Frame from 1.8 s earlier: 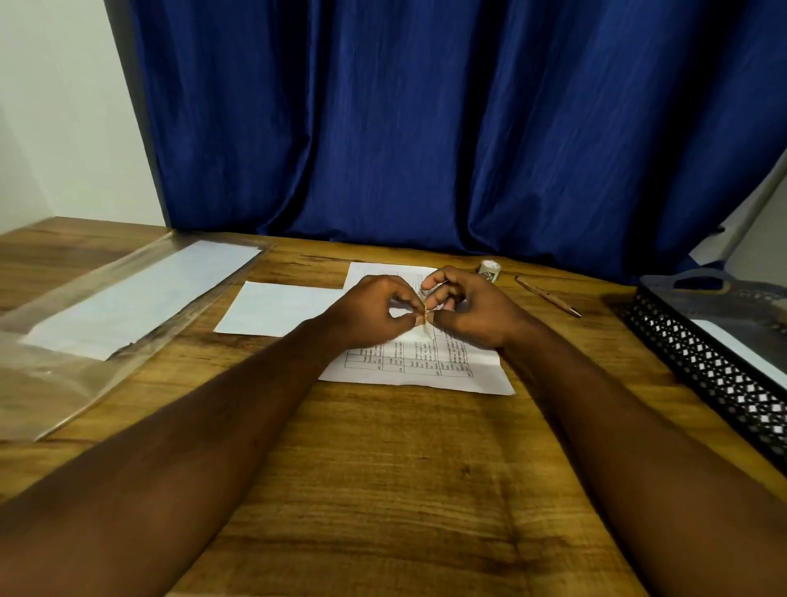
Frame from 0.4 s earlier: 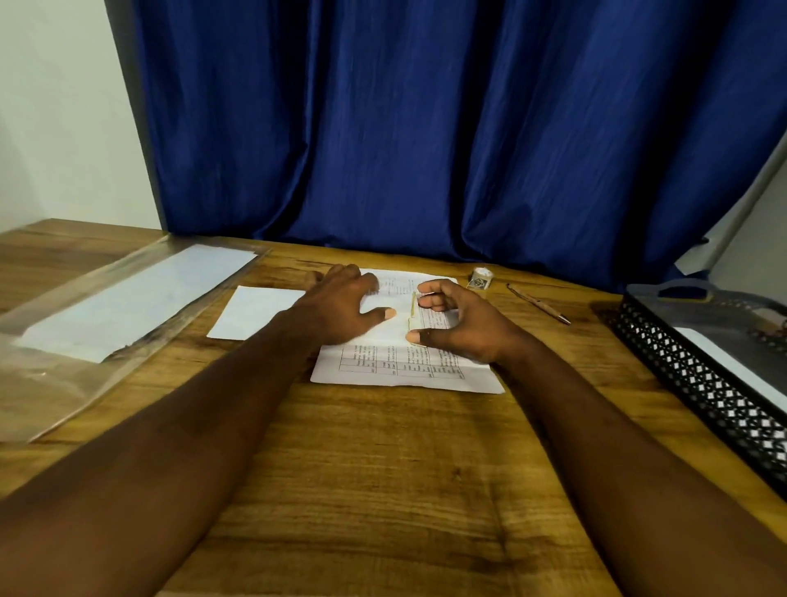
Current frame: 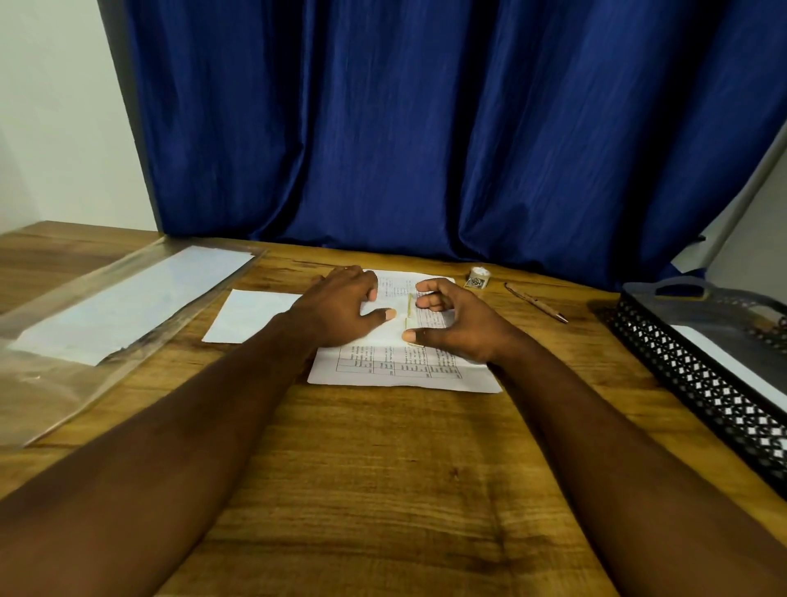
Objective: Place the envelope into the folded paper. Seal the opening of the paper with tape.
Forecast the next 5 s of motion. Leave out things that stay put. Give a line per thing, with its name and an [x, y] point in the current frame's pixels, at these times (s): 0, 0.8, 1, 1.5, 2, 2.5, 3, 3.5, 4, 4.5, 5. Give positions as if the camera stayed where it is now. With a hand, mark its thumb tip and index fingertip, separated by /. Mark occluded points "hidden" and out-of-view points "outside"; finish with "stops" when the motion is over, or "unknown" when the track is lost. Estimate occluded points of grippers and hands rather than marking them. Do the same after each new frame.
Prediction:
white envelope with yellow-edged flap: [309, 319] [339, 278] [355, 269] [369, 318] [368, 317] [367, 318] [380, 320] stops
small roll of stamp tape: [478, 278] [478, 278] [478, 278] [478, 278] [478, 278] [475, 274] [408, 265] [398, 279] [380, 259] [382, 257] [381, 264]
left hand: [393, 312]/[372, 300] [400, 266]/[396, 251] [399, 262]/[408, 246] [443, 341]/[426, 337] [430, 313]/[422, 290] [414, 301]/[412, 284] [381, 256]/[371, 241] [407, 284]/[403, 265] [385, 254]/[381, 251] [382, 250]/[382, 250] [376, 243]/[384, 258]
right hand: [404, 335]/[415, 289] [422, 307]/[421, 291] [442, 288]/[443, 278] [474, 315]/[453, 321] [480, 291]/[487, 265] [480, 279]/[480, 278] [425, 283]/[415, 276] [411, 289]/[399, 289] [395, 270]/[395, 273] [404, 267]/[400, 267] [395, 265]/[391, 263]

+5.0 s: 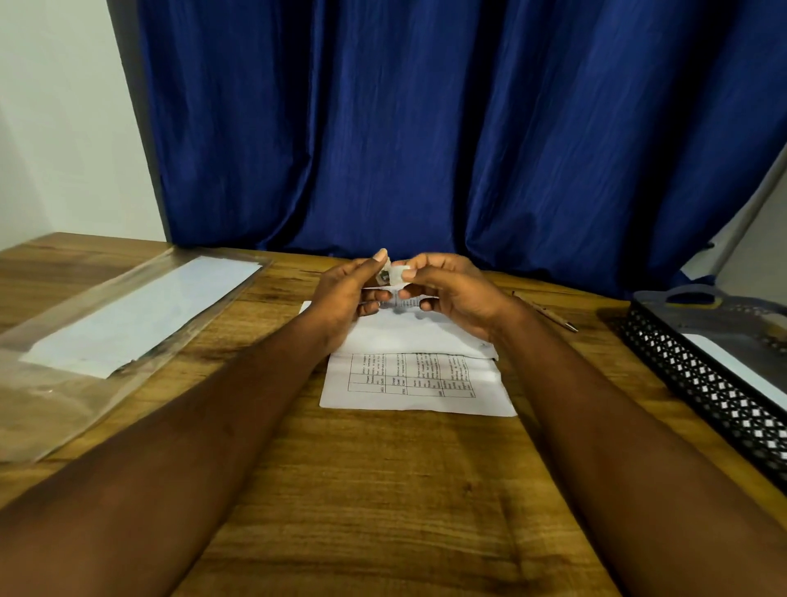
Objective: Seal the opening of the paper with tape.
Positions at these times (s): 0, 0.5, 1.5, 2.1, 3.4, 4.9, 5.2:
white envelope with yellow-edged flap: [391, 330] [391, 330] [382, 332] [379, 328] [378, 328] [383, 322] [383, 294]
small roll of stamp tape: [391, 276] [414, 266] [479, 285] hidden hidden hidden hidden
small stamp sticker: hidden hidden hidden [448, 312] [449, 311] [457, 297] [461, 270]
left hand: [384, 254]/[392, 268] [389, 257]/[391, 275] [439, 340]/[428, 302] [436, 338]/[423, 308] [435, 337]/[423, 307] [438, 334]/[426, 281] [434, 309]/[413, 248]
right hand: [403, 276]/[399, 274] [423, 276]/[420, 275] [483, 289]/[481, 286] [462, 320]/[452, 312] [451, 305]/[457, 285] [451, 298]/[454, 295] [455, 273]/[466, 258]

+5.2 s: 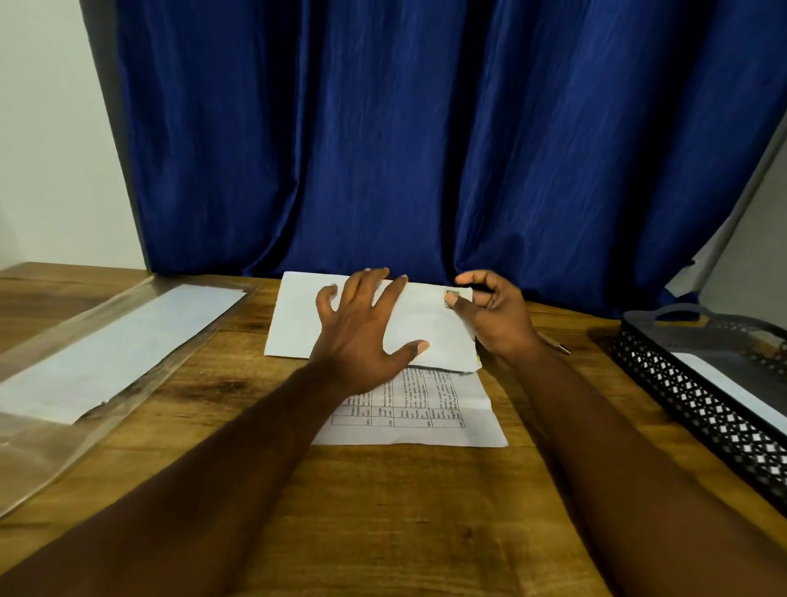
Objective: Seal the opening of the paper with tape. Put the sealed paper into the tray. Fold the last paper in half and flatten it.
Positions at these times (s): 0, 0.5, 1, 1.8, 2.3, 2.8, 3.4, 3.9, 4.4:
white envelope with yellow-edged flap: [373, 322] [370, 327] [378, 283] [435, 291] [606, 263] outside [754, 406] stops
printed sheet of paper: [408, 388] [408, 388] [408, 388] [408, 388] [408, 388] [408, 388] [408, 388] [408, 388] [404, 368]
small stamp sticker: [453, 298] [448, 312] [452, 302] [473, 349] [695, 329] outside outside stops
left hand: [426, 336]/[402, 274] [421, 344]/[397, 276] [382, 285]/[368, 287] [406, 303]/[403, 323] [510, 273]/[503, 301] [685, 357]/[667, 366] [680, 369]/[661, 375] [534, 316]/[516, 323] [384, 325]/[353, 304]
right hand: [446, 298]/[456, 282] [437, 324]/[444, 295] [435, 312]/[439, 297] [456, 289]/[455, 286] [651, 264]/[640, 262] outside outside [568, 332]/[553, 323] [428, 334]/[436, 322]

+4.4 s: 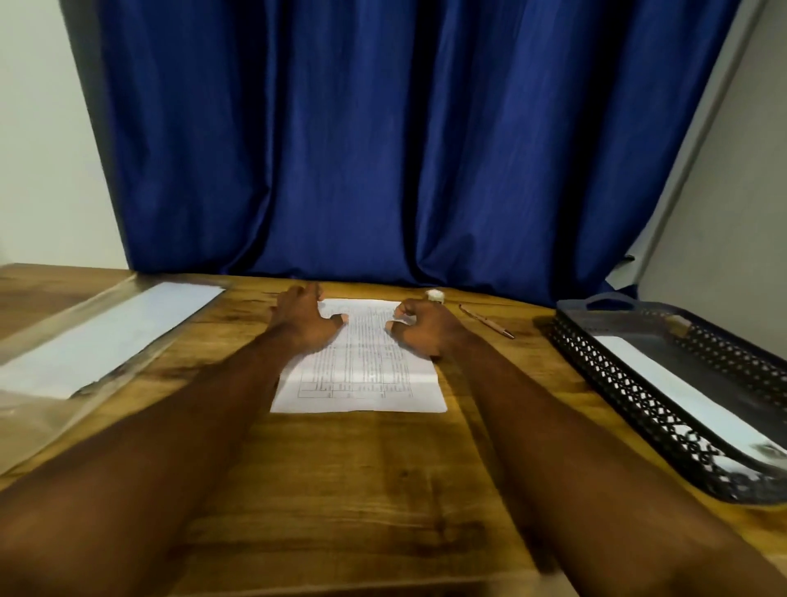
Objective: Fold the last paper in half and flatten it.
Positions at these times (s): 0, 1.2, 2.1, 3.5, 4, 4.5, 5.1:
printed sheet of paper: [359, 348] [359, 354] [361, 356] [358, 335] [354, 338] [363, 342] [361, 326]
left hand: [348, 316]/[321, 298] [324, 317]/[327, 316] [344, 323]/[334, 320] [341, 321]/[338, 315] [344, 320]/[339, 306] [352, 325]/[338, 306] [332, 304]/[342, 298]
right hand: [387, 323]/[396, 313] [400, 320]/[389, 305] [371, 322]/[382, 307] [394, 324]/[383, 322] [361, 320]/[369, 306] [371, 325]/[392, 307] [395, 309]/[396, 299]

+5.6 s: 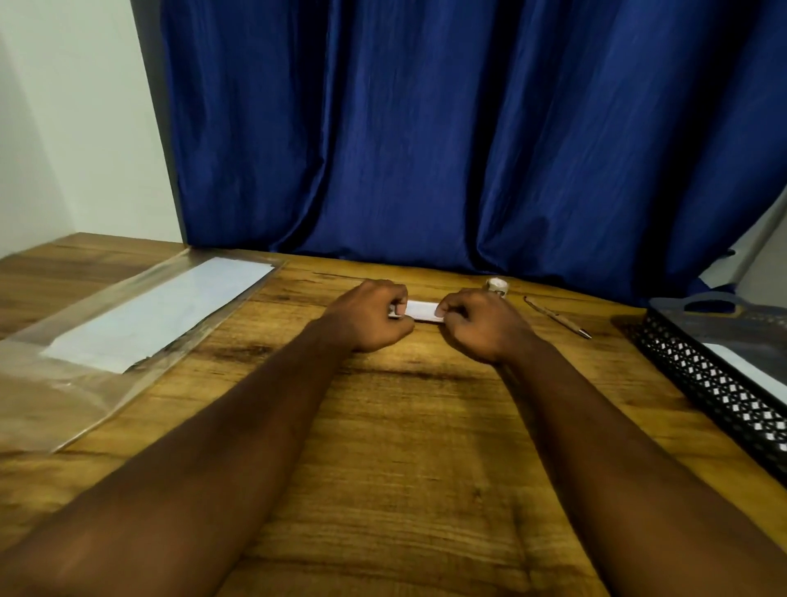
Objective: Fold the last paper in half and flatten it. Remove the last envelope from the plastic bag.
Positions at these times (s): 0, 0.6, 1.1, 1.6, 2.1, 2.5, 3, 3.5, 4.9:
printed sheet of paper: [423, 311] [417, 311] [421, 314] [403, 312] [424, 315] [423, 324] stops
clear plastic bag: [135, 332] [135, 332] [135, 332] [135, 332] [129, 332] [186, 323] [227, 319] [236, 316] [239, 306]
plain white envelope: [162, 311] [162, 311] [162, 311] [162, 311] [161, 309] [196, 297] [238, 303] [240, 298] [225, 298]
left hand: [412, 319]/[401, 315] [402, 313]/[399, 292] [388, 308]/[375, 287] [352, 244]/[347, 253] [288, 316]/[239, 291] [286, 272]/[279, 277] [234, 363]/[254, 319] [240, 305]/[252, 300] [243, 270]/[254, 264]
right hand: [449, 313]/[438, 321] [411, 316]/[411, 296] [454, 311]/[467, 293] [420, 321]/[425, 321] [409, 321]/[419, 301] [358, 315]/[370, 281] [302, 332]/[304, 308] [272, 308]/[269, 301] [280, 295]/[275, 297]

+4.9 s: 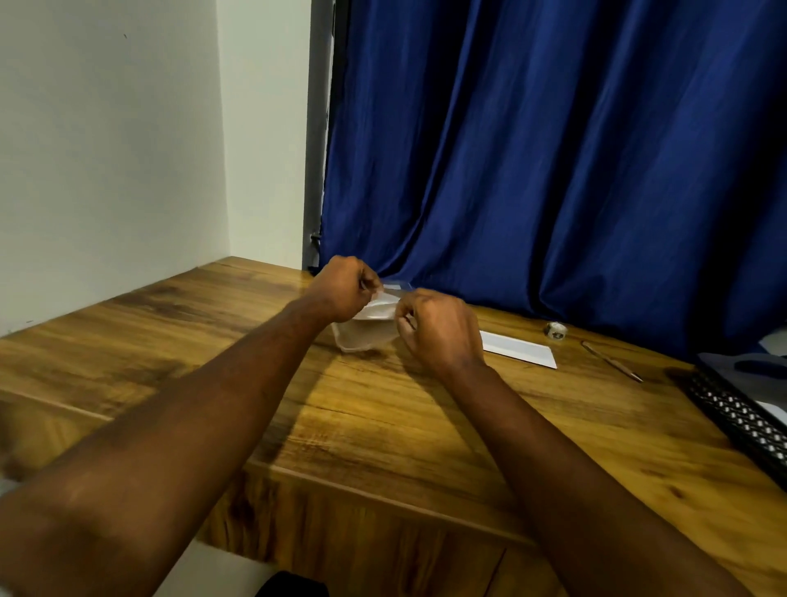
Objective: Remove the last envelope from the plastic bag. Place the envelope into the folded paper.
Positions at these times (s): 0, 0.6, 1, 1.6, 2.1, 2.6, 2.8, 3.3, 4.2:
clear plastic bag: [370, 318] [365, 310] [373, 314] [365, 324] [354, 320] [323, 326] [318, 326] [285, 324] [285, 324]
plain white envelope: [381, 308] [419, 277] [468, 271] [486, 329] [474, 336] [473, 330] [476, 328] [432, 315] [436, 321]
left hand: [369, 294]/[377, 290] [360, 312]/[369, 300] [371, 324]/[378, 306] [388, 320]/[375, 324] [377, 333]/[338, 327] [381, 338]/[378, 326] [389, 323]/[378, 315] [498, 360]/[486, 287] [501, 357]/[497, 288]
right hand: [404, 312]/[400, 313] [482, 235]/[478, 212] [566, 226]/[557, 216] [582, 331]/[580, 324] [567, 334]/[563, 332] [563, 330]/[559, 329] [563, 327]/[559, 325] [516, 312]/[508, 311] [498, 332]/[499, 322]

